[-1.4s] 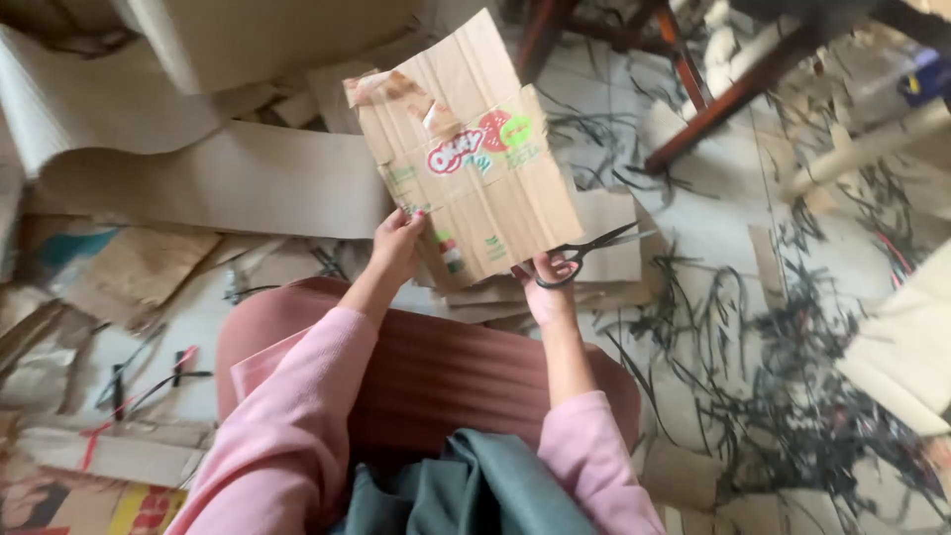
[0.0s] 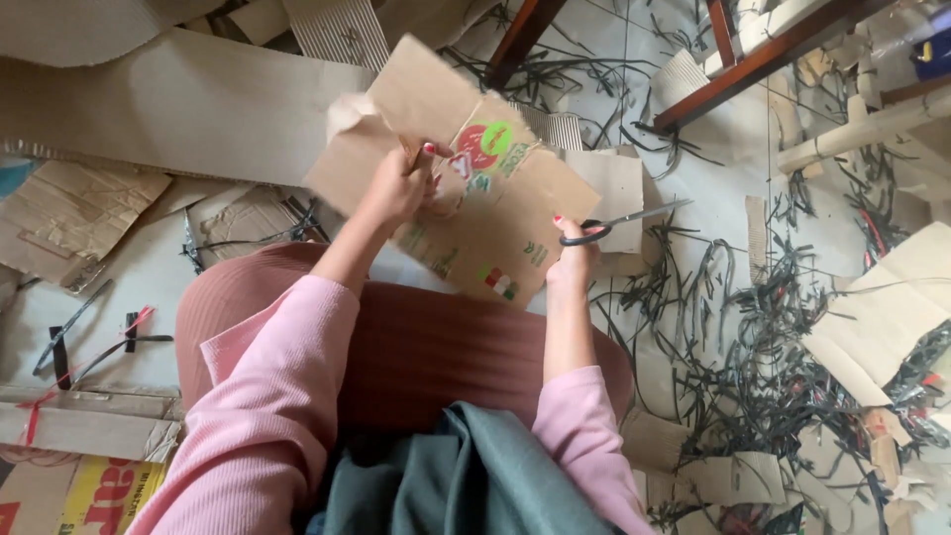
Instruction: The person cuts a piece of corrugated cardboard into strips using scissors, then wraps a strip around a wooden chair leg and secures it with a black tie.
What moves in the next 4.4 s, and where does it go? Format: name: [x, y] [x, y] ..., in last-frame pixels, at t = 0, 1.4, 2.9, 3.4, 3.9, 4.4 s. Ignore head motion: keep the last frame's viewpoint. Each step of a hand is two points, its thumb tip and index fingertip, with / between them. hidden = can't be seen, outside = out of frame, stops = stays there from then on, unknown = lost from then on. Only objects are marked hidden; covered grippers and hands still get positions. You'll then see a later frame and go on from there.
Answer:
black-handled scissors: [612, 224] [477, 246] [460, 233] [477, 231] [484, 230] [488, 234]
printed cardboard piece with red logo: [461, 178] [393, 69] [441, 91] [480, 98] [478, 107] [473, 111]
strip of brown packing tape: [364, 122] [175, 191] stops
left hand: [433, 149]/[449, 161] [330, 67]/[328, 66] [385, 100]/[383, 89] [442, 132]/[431, 129] [432, 138]/[424, 130] [442, 145]/[432, 137]
right hand: [554, 218]/[574, 224] [488, 306]/[474, 283] [447, 255]/[473, 290] [449, 246]/[460, 283] [511, 235]/[457, 277] [499, 231]/[470, 277]

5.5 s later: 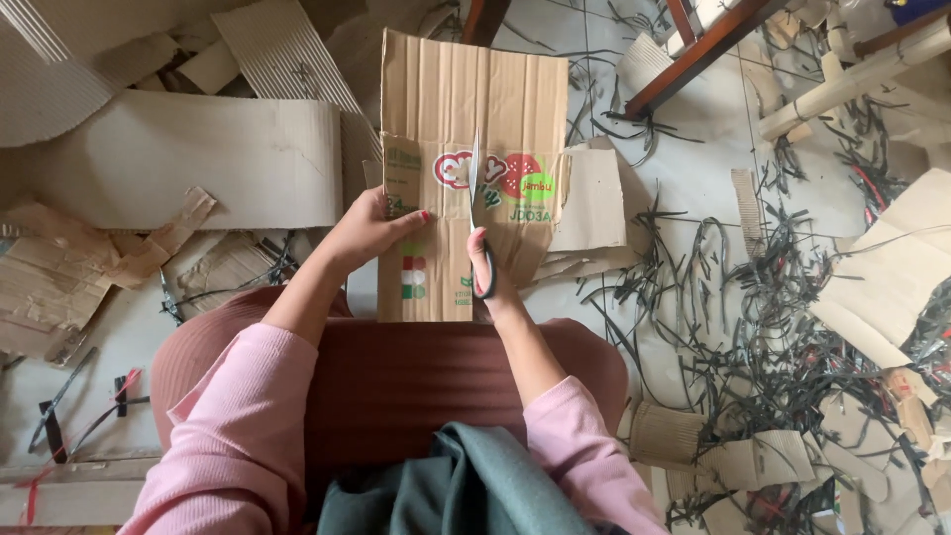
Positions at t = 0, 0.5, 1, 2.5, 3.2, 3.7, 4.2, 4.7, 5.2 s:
black-handled scissors: [477, 220] [482, 218] [484, 221] [512, 215] [535, 202] [505, 214] [508, 206] [508, 203] [518, 222]
printed cardboard piece with red logo: [468, 175] [477, 183] [473, 194] [457, 240] [410, 176] [445, 188] [464, 180] [468, 179] [424, 157]
left hand: [436, 217]/[431, 209] [440, 233]/[436, 226] [435, 239]/[434, 231] [447, 278]/[437, 282] [420, 229]/[412, 227] [453, 216]/[439, 234] [430, 179]/[446, 221] [498, 262]/[474, 206] [436, 233]/[414, 190]
right hand: [466, 232]/[461, 275] [477, 221]/[466, 260] [471, 231]/[501, 207] [503, 214]/[490, 253] [522, 207]/[505, 240] [456, 214]/[473, 221] [455, 225]/[462, 202] [444, 223]/[465, 240] [517, 245]/[522, 255]

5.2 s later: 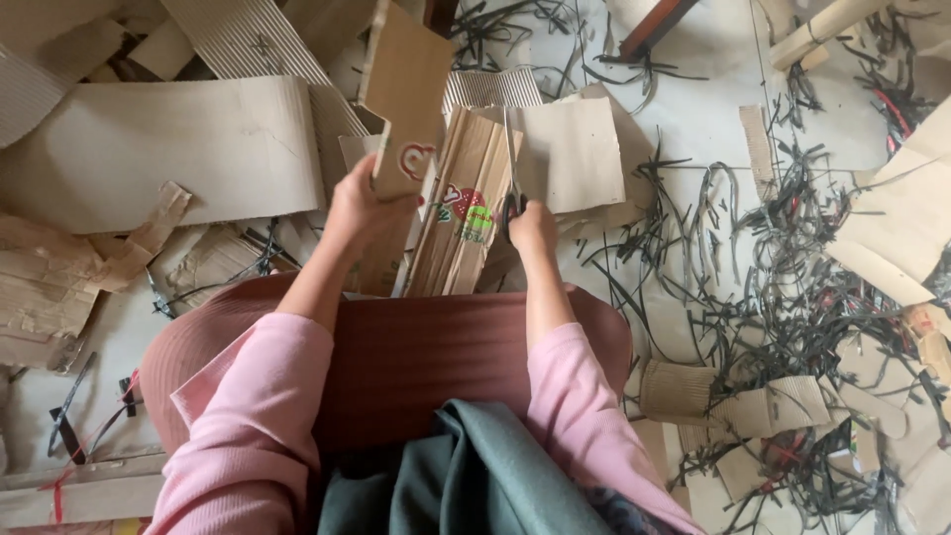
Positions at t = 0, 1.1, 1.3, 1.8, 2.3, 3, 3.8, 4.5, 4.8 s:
black-handled scissors: [513, 186] [505, 169] [479, 184] [452, 194] [442, 218] [448, 218] [576, 177] [596, 165] [563, 159]
printed cardboard piece with red logo: [401, 126] [298, 80] [145, 143] [109, 282] [147, 351] [83, 324] [543, 154] [538, 194] [537, 192]
printed cardboard strip with green logo: [465, 208] [234, 54] [56, 85] outside hidden hidden hidden hidden hidden
long wide corrugated cardboard sheet: [171, 153] [171, 153] [171, 153] [171, 153] [171, 153] [171, 153] [171, 153] [62, 148] [44, 139]
ribbed corrugated cardboard strip: [253, 45] [253, 45] [253, 45] [253, 45] [253, 45] [253, 45] [253, 45] [253, 45] [286, 81]
left hand: [422, 207]/[395, 163] [295, 143]/[261, 122] [128, 211]/[66, 177] outside [80, 399]/[56, 393] [27, 433]/outside [441, 186]/[426, 135] [249, 188]/[217, 188] [324, 175]/[305, 160]
right hand: [513, 211]/[520, 220] [488, 193]/[490, 205] [455, 214]/[490, 223] [443, 235]/[468, 234] [440, 255]/[464, 251] [447, 249]/[464, 242] [528, 167]/[534, 165] [546, 171]/[567, 182] [515, 174]/[536, 177]

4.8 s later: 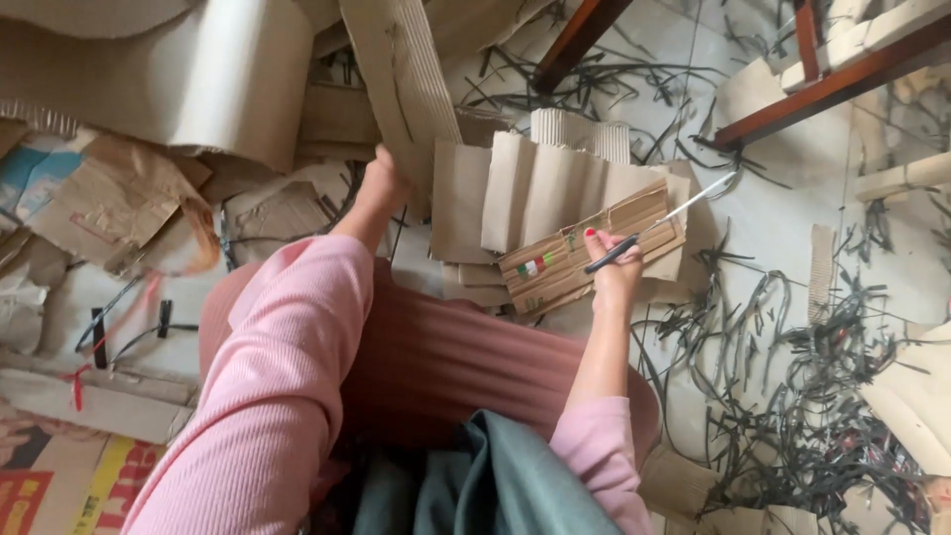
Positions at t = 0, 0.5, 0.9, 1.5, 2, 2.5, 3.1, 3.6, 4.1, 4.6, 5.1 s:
black-handled scissors: [642, 233] [625, 234] [647, 252] [566, 249] [526, 218] [531, 203] [555, 196] [558, 242] [540, 226] [743, 289] [503, 219]
printed cardboard piece with red logo: [591, 248] [584, 248] [580, 251] [738, 265] stops
ribbed corrugated cardboard strip: [401, 82] [376, 78] [477, 208] [871, 353] stops
curved corrugated cardboard strip: [339, 131] [339, 131] [339, 131] [339, 131] [339, 131] [339, 131] [494, 189] [509, 235] [515, 111] [689, 219] [730, 392]
narrow curled corrugated cardboard strip: [339, 107] [339, 107] [339, 107] [339, 107] [339, 107] [339, 107] [514, 154] [534, 188] [550, 131] [550, 131] [535, 195]
stack of plain cardboard pieces: [542, 193] [542, 193] [542, 193] [542, 193] [516, 184] [638, 238] stops
left hand: [406, 177]/[391, 157] [315, 99]/[316, 60] [283, 197]/[297, 162] [457, 250]/[437, 201] [475, 238]/[461, 205] [486, 209]/[478, 193] [467, 187]/[453, 187] [489, 239]/[480, 232] [521, 231]/[513, 223] [500, 224]/[502, 199] [495, 300]/[499, 285]
right hand: [589, 233]/[608, 242] [574, 238]/[594, 244] [594, 248]/[611, 254] [532, 240]/[569, 220] [499, 237]/[522, 226] [520, 238]/[535, 225] [538, 216]/[566, 209] [533, 248]/[574, 224] [523, 237]/[535, 235] [708, 262]/[729, 282] [509, 238]/[516, 240]

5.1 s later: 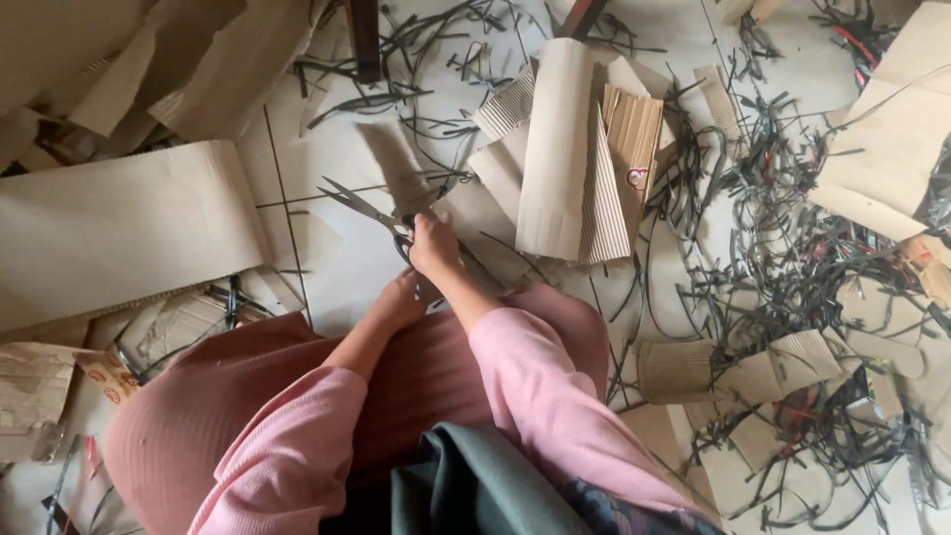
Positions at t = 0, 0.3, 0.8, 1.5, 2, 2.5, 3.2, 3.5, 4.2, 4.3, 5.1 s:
black-handled scissors: [389, 223] [477, 191] [578, 168] [530, 149] [667, 211] stops
narrow curled corrugated cardboard strip: [404, 186] [430, 127] [556, 144] [697, 183] stops
stack of plain cardboard pieces: [498, 178] [498, 178] [498, 178] [515, 192] [651, 220] [632, 215] stops
bunch of black tie scraps: [389, 101] [389, 101] [389, 101] [389, 101] [389, 101] [372, 57] [579, 125] [582, 156] stops
left hand: [430, 297]/[429, 281] [430, 271]/[448, 246] [381, 284]/[396, 256] [391, 301]/[401, 278] [405, 310]/[406, 282] [415, 323]/[415, 297] [411, 314]/[414, 295] [403, 311]/[398, 297] [434, 318]/[437, 312] [439, 322]/[434, 307] [438, 312]/[436, 314]
right hand: [408, 235]/[416, 234] [455, 193]/[461, 192] [551, 182]/[561, 209] [474, 203]/[496, 160] [602, 212]/[619, 182] [375, 121]/[386, 87] [527, 167]/[553, 157] [357, 267]/[355, 228] [311, 127]/[312, 88] [306, 95]/[318, 61] [528, 194]/[538, 185]

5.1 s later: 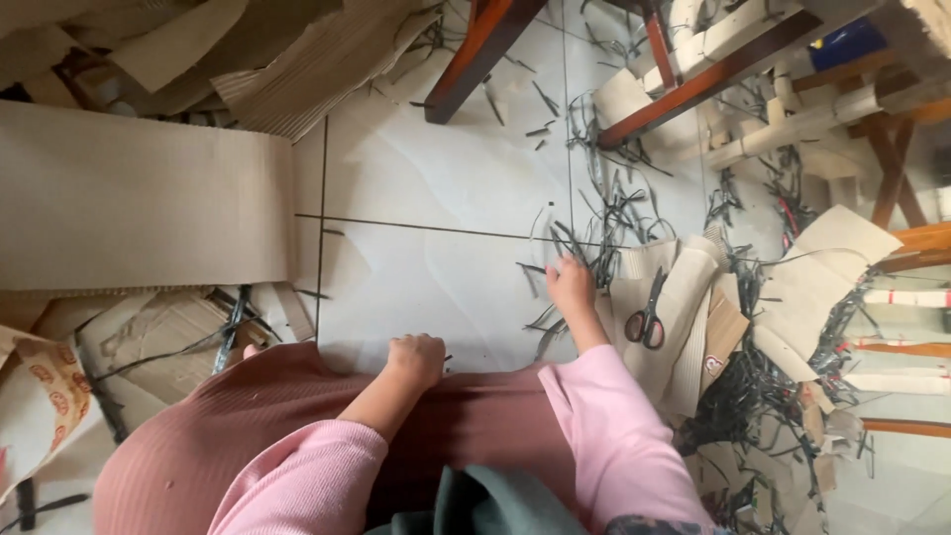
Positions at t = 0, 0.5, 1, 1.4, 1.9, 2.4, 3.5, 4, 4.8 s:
dark red wooden chair: [639, 45] [624, 14] outside [668, 28] [629, 83] [592, 101] [574, 20] [613, 33] [618, 74]
torn brown cardboard strip: [319, 67] [319, 67] [319, 67] [319, 67] [319, 67] [319, 67] [319, 67] [319, 67] [248, 161]
left hand: [437, 358]/[431, 358] [437, 357]/[438, 343] [441, 347]/[449, 336] [440, 340]/[449, 334] [442, 338]/[441, 342] [420, 337]/[411, 329] unknown
right hand: [547, 267]/[556, 260] outside [494, 21]/[524, 6] [458, 83]/[492, 68] [395, 159]/[472, 136] [372, 197]/[429, 163] [390, 192]/[467, 154] [412, 184]/[474, 144] [391, 190]/[471, 152]

